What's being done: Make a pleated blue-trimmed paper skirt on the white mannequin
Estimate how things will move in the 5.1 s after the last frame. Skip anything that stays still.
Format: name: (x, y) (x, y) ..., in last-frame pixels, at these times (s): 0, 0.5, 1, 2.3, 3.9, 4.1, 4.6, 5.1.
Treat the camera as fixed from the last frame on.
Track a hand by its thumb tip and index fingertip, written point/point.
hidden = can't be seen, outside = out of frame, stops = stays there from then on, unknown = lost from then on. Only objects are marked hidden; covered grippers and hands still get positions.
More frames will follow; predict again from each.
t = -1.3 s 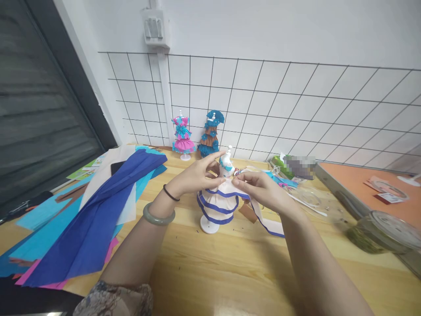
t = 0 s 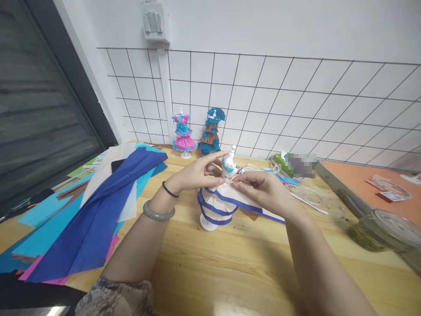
cream paper strip with blue trim: (247, 201) (249, 201) (250, 204) (256, 209) (247, 199) (251, 206) (248, 206) (249, 202)
left hand: (224, 183)/(230, 152) (228, 186)/(232, 153) (227, 185)/(233, 151) (229, 183)/(235, 151) (225, 170)/(223, 145) (223, 179)/(227, 154) (222, 184)/(227, 159) (228, 179)/(233, 159)
right hand: (234, 185)/(231, 190) (233, 184)/(234, 191) (234, 187)/(231, 191) (231, 184)/(237, 190) (239, 178)/(231, 179) (234, 175)/(230, 184) (229, 189)/(232, 192) (230, 180)/(236, 188)

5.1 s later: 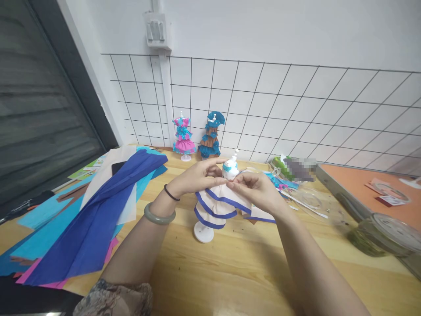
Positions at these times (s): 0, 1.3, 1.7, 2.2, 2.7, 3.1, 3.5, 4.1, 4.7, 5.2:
cream paper strip with blue trim: (247, 205) (249, 206) (249, 208) (246, 207) (246, 207) (248, 207) (248, 207) (252, 207) (255, 207) (237, 202)
left hand: (227, 182)/(232, 162) (228, 183)/(234, 158) (228, 184)/(234, 160) (227, 184)/(238, 162) (229, 185)/(241, 167) (228, 184)/(239, 163) (228, 183)/(239, 162) (229, 182)/(234, 161) (230, 182)/(229, 161) (228, 171)/(224, 158)
right hand: (229, 183)/(235, 191) (232, 186)/(227, 189) (231, 187)/(228, 191) (233, 188)/(231, 197) (231, 186)/(232, 194) (230, 183)/(236, 196) (231, 183)/(235, 194) (230, 183)/(239, 194) (233, 180)/(240, 191) (232, 184)/(225, 180)

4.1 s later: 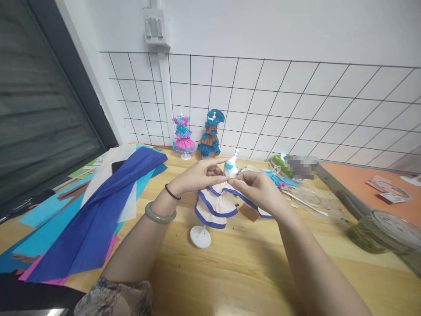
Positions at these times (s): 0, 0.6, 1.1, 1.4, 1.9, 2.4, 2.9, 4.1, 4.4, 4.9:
white mannequin with tiered paper skirt: (218, 195) (219, 196) (217, 191) (215, 186) (216, 187) (221, 192) (219, 188) stops
cream paper strip with blue trim: (251, 205) (254, 204) (237, 200) (227, 176) (249, 197) (252, 205) (246, 203) (246, 201) (248, 202) (244, 201)
left hand: (229, 179)/(234, 158) (229, 180)/(229, 158) (228, 169)/(224, 156) (222, 164)/(219, 151) (222, 174)/(224, 152) (225, 180)/(231, 159) (223, 181)/(232, 160) (228, 184)/(235, 158) (229, 184)/(233, 155) (227, 180)/(233, 155)
right hand: (230, 181)/(239, 192) (233, 178)/(240, 189) (232, 182)/(224, 177) (230, 185)/(220, 183) (241, 171)/(235, 171) (234, 182)/(237, 190) (234, 182)/(241, 197) (233, 186)/(235, 186) (231, 182)/(233, 188) (230, 184)/(226, 193)

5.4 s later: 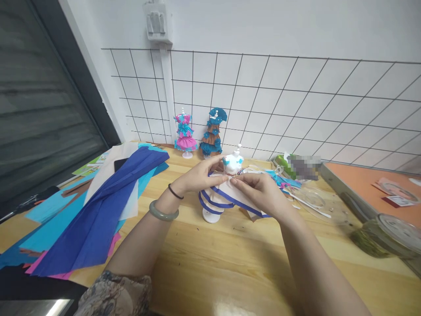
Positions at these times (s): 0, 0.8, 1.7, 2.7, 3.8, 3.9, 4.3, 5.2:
right hand: (232, 182)/(230, 190) (232, 182)/(233, 190) (232, 180)/(235, 187) (233, 177)/(236, 184) (234, 183)/(237, 188) (232, 185)/(234, 188) (231, 185)/(231, 190) (231, 184)/(226, 190)

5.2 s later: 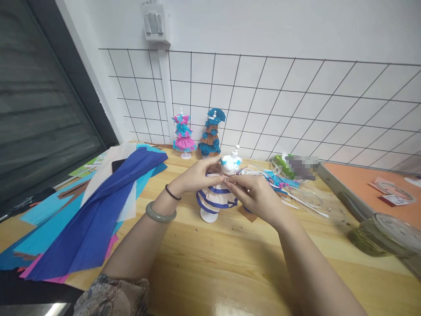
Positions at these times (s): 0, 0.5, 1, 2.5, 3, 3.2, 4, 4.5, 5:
white mannequin with tiered paper skirt: (219, 189) (219, 189) (220, 189) (219, 188) (218, 188) (218, 189) (219, 188) (211, 187) (189, 187)
cream paper strip with blue trim: (238, 198) (236, 196) (248, 206) (250, 201) (250, 203) (250, 204) (251, 203) (246, 201) (235, 194)
left hand: (227, 180)/(235, 164) (227, 179)/(236, 159) (227, 180)/(236, 159) (228, 175)/(230, 164) (227, 175)/(229, 166) (227, 175)/(227, 168) (227, 175)/(227, 165) (221, 173)/(223, 165) (203, 172)/(206, 166)
right hand: (229, 184)/(224, 190) (231, 185)/(228, 186) (231, 183)/(226, 185) (229, 189)/(239, 194) (228, 187)/(233, 180) (229, 188)/(231, 176) (233, 180)/(234, 183) (232, 193)/(232, 191) (242, 200)/(246, 200)

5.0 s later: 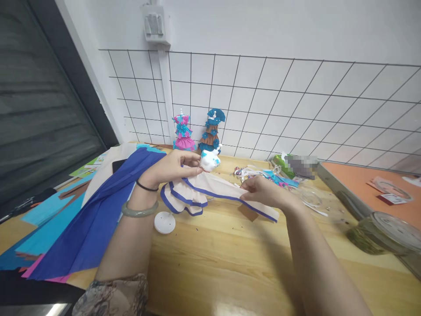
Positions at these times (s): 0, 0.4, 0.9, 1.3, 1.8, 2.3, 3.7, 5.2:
white mannequin with tiered paper skirt: (189, 187) (191, 188) (198, 190) (201, 191) (209, 182) stops
cream paper strip with blue trim: (236, 193) (237, 206) (239, 209) (241, 207) (242, 206) (248, 211) (250, 217) (225, 185)
left hand: (203, 172)/(207, 165) (206, 173)/(210, 166) (213, 178)/(219, 171) (217, 177)/(217, 175) (221, 170)/(223, 161) (223, 173)/(226, 165) (223, 173)/(223, 164) (223, 174)/(223, 163)
right hand: (243, 199)/(246, 200) (236, 206)/(229, 200) (220, 191)/(225, 195) (221, 184)/(226, 188) (226, 177)/(220, 182) (221, 184)/(224, 189) (224, 176)/(233, 188) (226, 175)/(224, 179)

